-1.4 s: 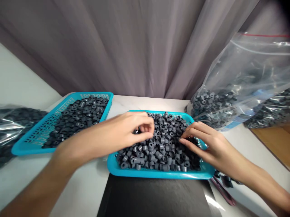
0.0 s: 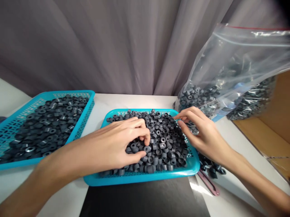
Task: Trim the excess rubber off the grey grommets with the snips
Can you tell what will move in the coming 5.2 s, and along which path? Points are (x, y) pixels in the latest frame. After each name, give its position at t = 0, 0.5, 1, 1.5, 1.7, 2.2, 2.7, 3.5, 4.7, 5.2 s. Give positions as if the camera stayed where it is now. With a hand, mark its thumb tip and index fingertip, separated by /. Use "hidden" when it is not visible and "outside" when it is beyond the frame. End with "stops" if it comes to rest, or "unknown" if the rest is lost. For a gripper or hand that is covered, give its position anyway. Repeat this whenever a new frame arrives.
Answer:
single grey rubber grommet: hidden hidden hidden hidden hidden hidden (158, 104) (152, 98) (165, 127) (175, 129)
left hand: (144, 151)/(145, 147) (145, 132)/(151, 127) (123, 132)/(127, 122) (129, 130)/(128, 124) (125, 134)/(128, 123) (132, 126)/(130, 120) (145, 118)/(147, 114) (160, 102)/(160, 98) (162, 127)/(164, 128) (156, 120)/(161, 126)
right hand: (181, 122)/(175, 121) (164, 145)/(160, 128) (164, 151)/(160, 125) (161, 153)/(157, 125) (159, 145)/(156, 135) (176, 113)/(172, 119) (181, 108)/(166, 119) (160, 141)/(155, 134) (175, 118)/(166, 125) (186, 108)/(166, 123)

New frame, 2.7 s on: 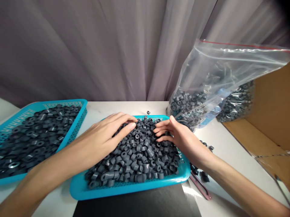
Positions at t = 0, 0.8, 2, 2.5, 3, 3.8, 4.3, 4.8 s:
single grey rubber grommet: (149, 113) (145, 106) (153, 136) (164, 137) (185, 101) (210, 59) hidden hidden
left hand: (136, 127)/(139, 123) (153, 108)/(154, 105) (152, 136)/(154, 136) (146, 129)/(151, 134) (154, 142)/(158, 139) (112, 113)/(115, 115) (105, 115)/(110, 120) (108, 132)/(111, 131)
right hand: (170, 117)/(157, 126) (151, 149)/(147, 143) (164, 126)/(156, 133) (174, 116)/(157, 131) (157, 135)/(148, 139) (237, 25)/(219, 63) (211, 55)/(214, 51) unknown

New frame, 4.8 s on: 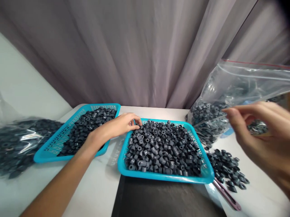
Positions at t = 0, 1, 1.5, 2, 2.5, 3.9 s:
small bunch of grey grommets: hidden hidden (147, 140) (158, 137) (164, 140) (162, 139)
left hand: (141, 127)/(142, 127) (148, 121)/(141, 125) (155, 144)/(149, 148) (163, 130)/(165, 132) (171, 133)/(176, 135) (168, 132)/(173, 135)

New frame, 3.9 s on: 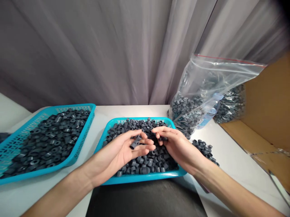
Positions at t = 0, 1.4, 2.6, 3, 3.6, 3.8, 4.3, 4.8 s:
pink-handled snips: (205, 188) (205, 188) (205, 188) (205, 188) (205, 188) (205, 188) (201, 178) (221, 176)
small bunch of grey grommets: (136, 142) (145, 147) (143, 152) hidden hidden hidden hidden hidden
left hand: (143, 133)/(148, 136) (146, 136)/(156, 135) (150, 138)/(153, 145) (193, 8)/(196, 22) (224, 46)/(220, 55) (213, 58)/(205, 69) (141, 140)/(139, 141) (154, 153)/(155, 135)
right hand: (158, 132)/(153, 131) (168, 124)/(142, 126) (177, 136)/(174, 127) (165, 139)/(160, 129) (174, 135)/(173, 138) (190, 159)/(202, 160) (203, 176)/(200, 176) (218, 171)/(224, 172)

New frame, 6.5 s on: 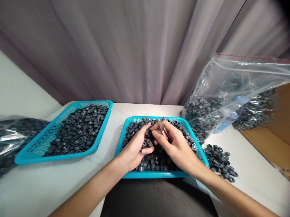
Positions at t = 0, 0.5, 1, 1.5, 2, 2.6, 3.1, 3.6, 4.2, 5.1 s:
pink-handled snips: (164, 133) (177, 121) (170, 130) (171, 130) (171, 128) (174, 128) (176, 129) (167, 138) (168, 137) (178, 123)
handful of grey grommets: (148, 139) (148, 141) (151, 142) (152, 142) (150, 143) (151, 142) (152, 143) (152, 150) (153, 151) (153, 134)
left hand: (152, 124)/(157, 129) (155, 127)/(164, 129) (155, 128)/(165, 136) (158, 130)/(162, 133) (156, 127)/(164, 128) (158, 128)/(167, 129) (156, 126)/(165, 130) (157, 128)/(165, 138) (156, 126)/(163, 141) (160, 127)/(163, 130)
right hand: (154, 132)/(153, 134) (167, 122)/(168, 126) (160, 133)/(162, 133) (160, 132)/(162, 135) (163, 132)/(166, 133) (164, 132)/(163, 133) (164, 130)/(157, 132) (155, 142)/(152, 142) (153, 143)/(155, 145) (164, 126)/(166, 131)

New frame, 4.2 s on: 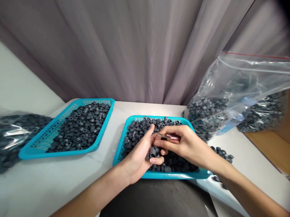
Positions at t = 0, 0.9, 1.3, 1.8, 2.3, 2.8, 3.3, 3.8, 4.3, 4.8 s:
pink-handled snips: (169, 137) (181, 124) (182, 119) (182, 117) (178, 133) (178, 131) (176, 127) (181, 132) (177, 142) (174, 139)
handful of grey grommets: (155, 151) (154, 134) (153, 135) (154, 138) (152, 145) (153, 146) (156, 151) (149, 140) (221, 14) hidden
left hand: (158, 126)/(165, 141) (162, 126)/(165, 130) (161, 126)/(165, 132) (164, 128)/(167, 132) (154, 127)/(164, 131) (157, 129)/(167, 134) (158, 132)/(167, 143) (158, 127)/(153, 137) (231, 8)/(223, 19) unknown
right hand: (155, 143)/(157, 145) (166, 126)/(168, 131) (170, 120)/(171, 126) (171, 119)/(173, 126) (163, 133)/(164, 134) (164, 131)/(161, 130) (161, 127)/(162, 130) (170, 131)/(169, 133) (180, 143)/(175, 141) (177, 142)/(175, 140)

